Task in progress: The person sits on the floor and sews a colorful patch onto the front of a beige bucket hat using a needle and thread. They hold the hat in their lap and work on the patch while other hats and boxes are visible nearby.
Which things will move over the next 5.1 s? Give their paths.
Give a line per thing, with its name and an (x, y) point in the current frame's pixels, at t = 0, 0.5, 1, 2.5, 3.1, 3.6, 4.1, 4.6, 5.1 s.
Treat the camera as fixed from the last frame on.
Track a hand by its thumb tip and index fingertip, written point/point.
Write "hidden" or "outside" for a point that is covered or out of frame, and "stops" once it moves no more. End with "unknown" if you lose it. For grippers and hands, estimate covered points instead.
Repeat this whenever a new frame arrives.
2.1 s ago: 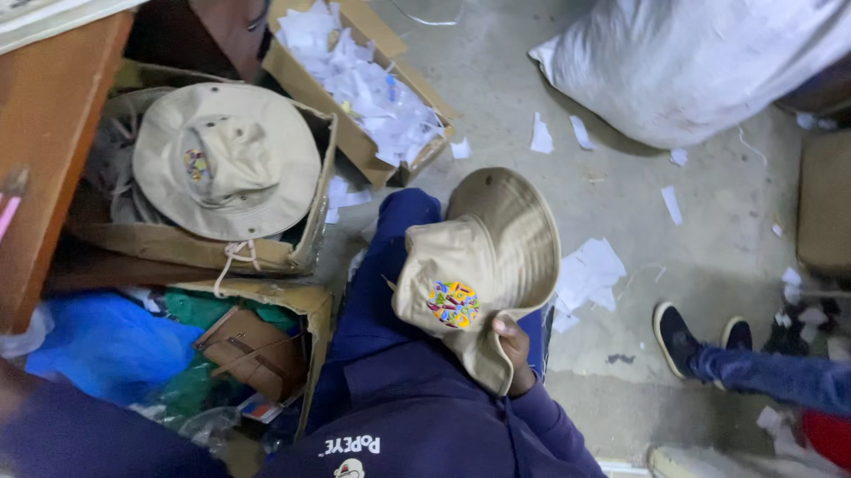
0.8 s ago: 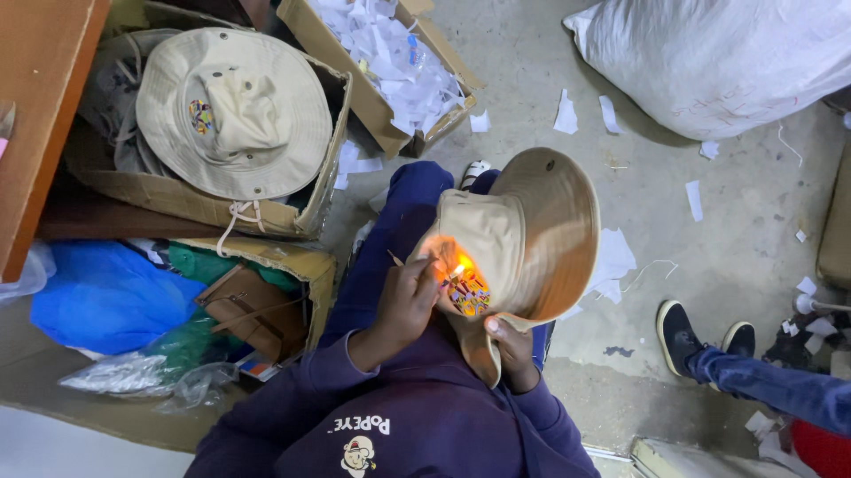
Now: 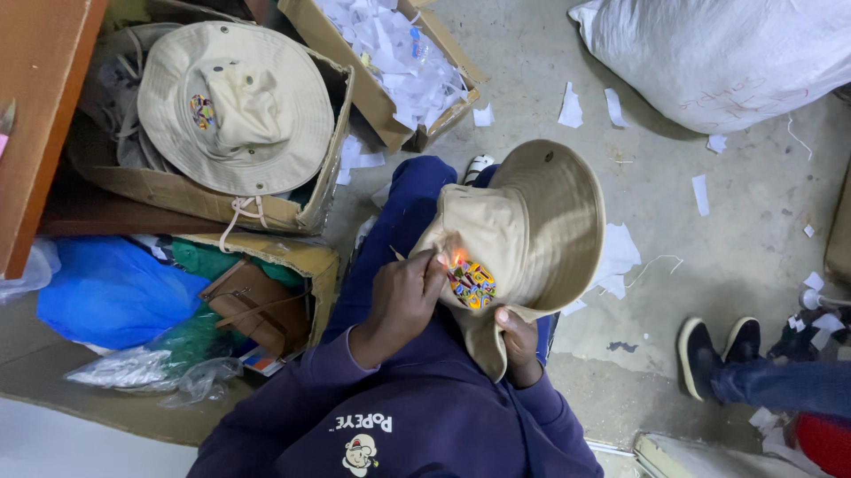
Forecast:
beige bucket hat with colorful patch: (505, 250) (501, 248) (499, 246) (488, 241) (480, 228) (454, 220) (448, 208) (477, 234) (476, 226)
purple lighter: (437, 262) hidden hidden (376, 217) (345, 234) (338, 225) (334, 252) (461, 252) (445, 238)
white backing paper: hidden hidden hidden hidden hidden (442, 255) (442, 251) (470, 268) (460, 267)
left hand: (440, 259)/(435, 287) (462, 286)/(449, 312) (461, 284)/(446, 309) (398, 225)/(408, 214) (361, 243)/(368, 239) (377, 246)/(369, 226) (340, 255)/(334, 253) (458, 258)/(457, 254) (460, 253)/(459, 251)
right hand: (503, 316)/(506, 285) (497, 316)/(498, 290) (495, 314)/(492, 292) (507, 289)/(481, 270) (474, 315)/(479, 289) (425, 312)/(420, 307) (440, 313)/(433, 298) (461, 330)/(458, 300) (480, 259)/(474, 254)

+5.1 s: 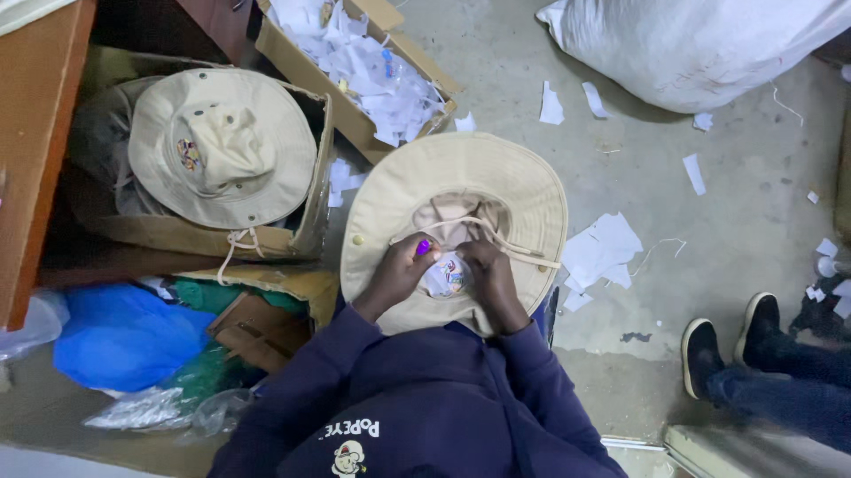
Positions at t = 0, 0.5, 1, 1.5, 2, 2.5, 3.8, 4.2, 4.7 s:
beige bucket hat with colorful patch: (455, 232) (489, 213) (459, 217) (460, 218) (447, 230) (452, 225) (439, 222) (429, 244) (421, 247)
purple lighter: (424, 247) (450, 242) (445, 258) (449, 267) (404, 254) (442, 255) (421, 252) (336, 108) (272, 36)
white backing paper: (444, 274) (473, 243) (458, 263) (464, 254) (534, 234) (439, 276) (467, 259) (367, 113) hidden
left hand: (440, 261)/(440, 258) (461, 252)/(469, 231) (447, 262)/(451, 262) (469, 275)/(454, 264) (433, 259)/(426, 261) (440, 270)/(451, 251) (450, 279)/(445, 233) (381, 111)/(371, 119) (299, 13)/(279, 8)
right hand: (464, 264)/(457, 260) (496, 238)/(490, 239) (455, 258)/(456, 250) (468, 237)/(466, 243) (553, 219)/(545, 225) (435, 267)/(439, 254) (480, 236)/(469, 226) (432, 235)/(419, 216) (385, 255)/(383, 239)

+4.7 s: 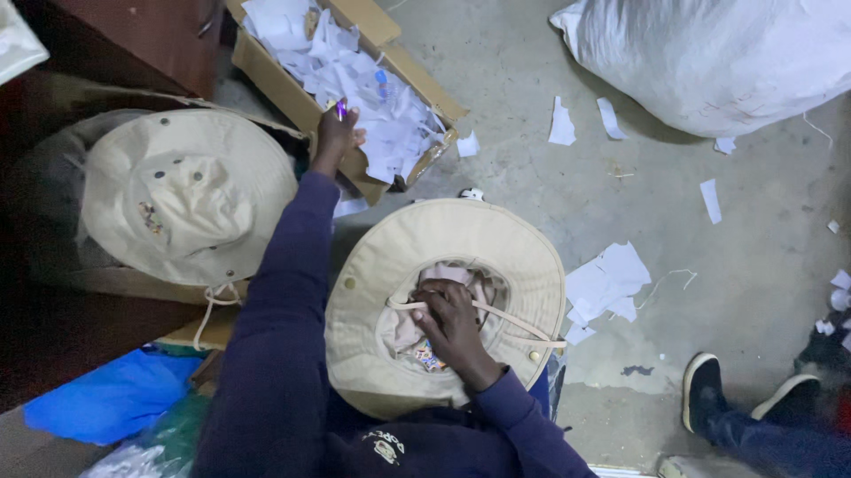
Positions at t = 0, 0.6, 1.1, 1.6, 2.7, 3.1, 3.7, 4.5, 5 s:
beige bucket hat with colorful patch: (445, 308) (368, 278) (242, 408) stops
beige bucket hat with colorful patch: (189, 197) (189, 197) (189, 197) (258, 251) (538, 401) (509, 405) (521, 384) (538, 377) (539, 377)
purple lighter: (340, 109) (216, 325) (293, 316) (292, 205) (432, 299) (408, 288) hidden hidden hidden
pink thread snips: hidden (60, 271) (60, 271) (60, 271) (60, 271) (60, 271) (280, 327) (476, 378) (474, 375)
left hand: (368, 94)/(351, 86) (262, 335)/(248, 334) (301, 330)/(300, 328) (287, 221)/(283, 215) (456, 303)/(454, 303) (413, 292)/(418, 291) unknown
right hand: (415, 323)/(413, 305) (462, 321)/(454, 310) (457, 317)/(452, 320) (466, 349)/(461, 352) (522, 392)/(525, 360) (532, 367)/(518, 342) (532, 362)/(517, 339) (560, 374)/(531, 351) (559, 375)/(530, 347)

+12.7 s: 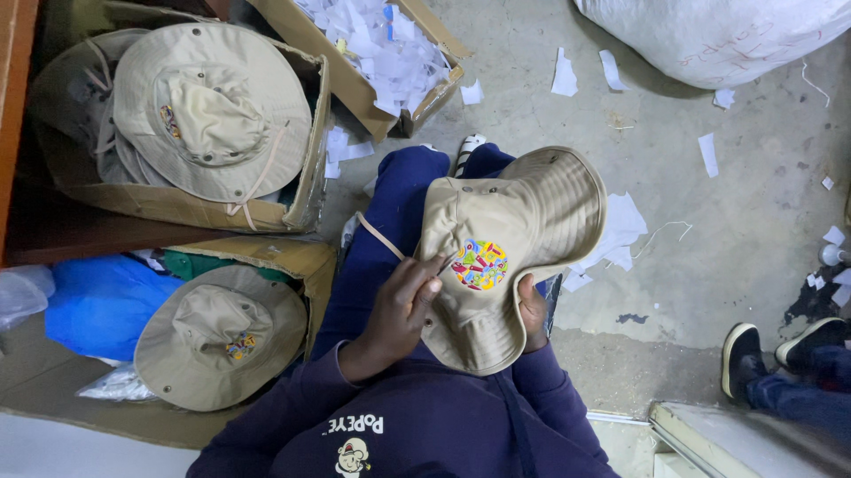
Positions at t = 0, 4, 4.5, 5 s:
pink thread snips: (440, 268) (440, 269) (444, 269) (452, 287)
left hand: (439, 286)/(451, 264) (443, 286)/(446, 260) (439, 283)/(449, 263) (457, 303)/(460, 274)

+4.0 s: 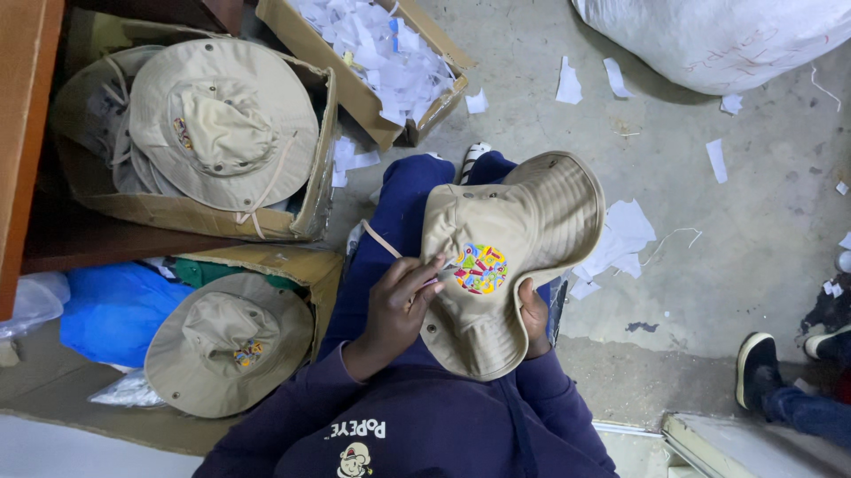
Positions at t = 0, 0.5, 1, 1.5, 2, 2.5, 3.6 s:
pink thread snips: (440, 274) (444, 273) (452, 291) (450, 289) (448, 285) (447, 281) (447, 277)
left hand: (443, 290)/(446, 264) (440, 287)/(449, 267) (457, 307)/(460, 278) (459, 308)/(453, 276) (453, 304)/(452, 277) (451, 303)/(454, 277) (445, 292)/(455, 280)

